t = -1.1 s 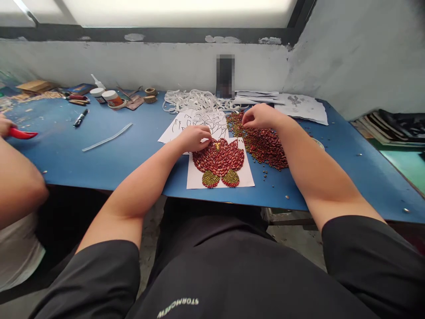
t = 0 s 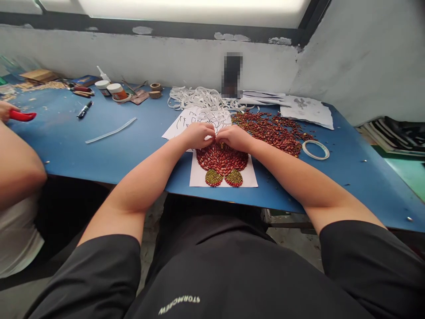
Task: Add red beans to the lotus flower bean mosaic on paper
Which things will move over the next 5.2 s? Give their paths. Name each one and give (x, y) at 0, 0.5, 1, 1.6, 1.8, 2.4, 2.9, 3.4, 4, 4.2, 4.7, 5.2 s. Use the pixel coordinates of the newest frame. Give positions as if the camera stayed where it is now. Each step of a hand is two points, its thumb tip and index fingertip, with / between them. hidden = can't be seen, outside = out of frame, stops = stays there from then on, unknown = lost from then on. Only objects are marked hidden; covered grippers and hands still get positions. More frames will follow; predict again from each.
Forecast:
left hand: (212, 139)/(213, 142) (211, 139)/(212, 142) (212, 139)/(212, 142) (212, 139)/(213, 142) (212, 139)/(213, 142) (213, 140)/(213, 142) (212, 140)/(214, 142) (213, 140)/(216, 142) (213, 140)/(217, 142) (213, 140)/(216, 143) (212, 140)/(216, 144) (201, 131)/(204, 133)
right hand: (219, 139)/(216, 145) (220, 139)/(216, 146) (222, 142)/(217, 147) (219, 141)/(217, 145) (218, 142)/(217, 144) (218, 142)/(216, 144) (219, 140)/(216, 143) (218, 141)/(216, 144) (221, 137)/(221, 138) (217, 142)/(216, 143) (217, 142)/(215, 144) (238, 120)/(237, 122)

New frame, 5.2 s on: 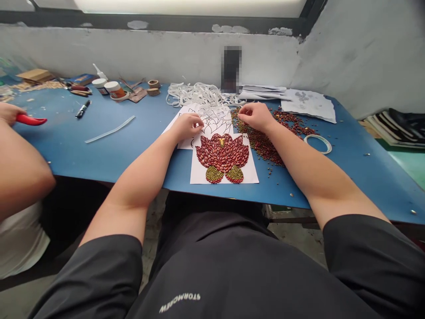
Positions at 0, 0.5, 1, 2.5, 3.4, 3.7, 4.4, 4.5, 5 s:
right hand: (237, 116)/(237, 118) (234, 122)/(235, 112) (238, 140)/(231, 120) (235, 134)/(228, 122) (236, 127)/(230, 122) (231, 136)/(226, 123) (232, 137)/(224, 127) (234, 132)/(226, 124) (247, 125)/(240, 128)

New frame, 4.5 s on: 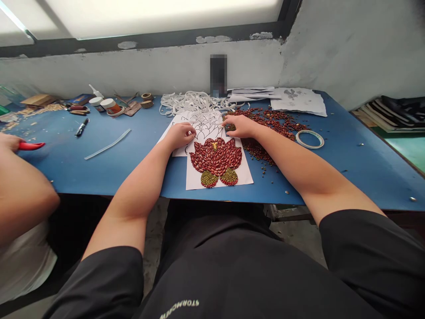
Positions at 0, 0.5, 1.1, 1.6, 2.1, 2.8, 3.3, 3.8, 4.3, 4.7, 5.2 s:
right hand: (227, 135)/(219, 128) (238, 128)/(231, 131) (243, 149)/(235, 148) (243, 150)/(237, 148) (244, 145)/(239, 142) (242, 149)/(235, 148) (243, 146)/(238, 144) (242, 150)/(236, 149) (244, 148)/(241, 149) stops

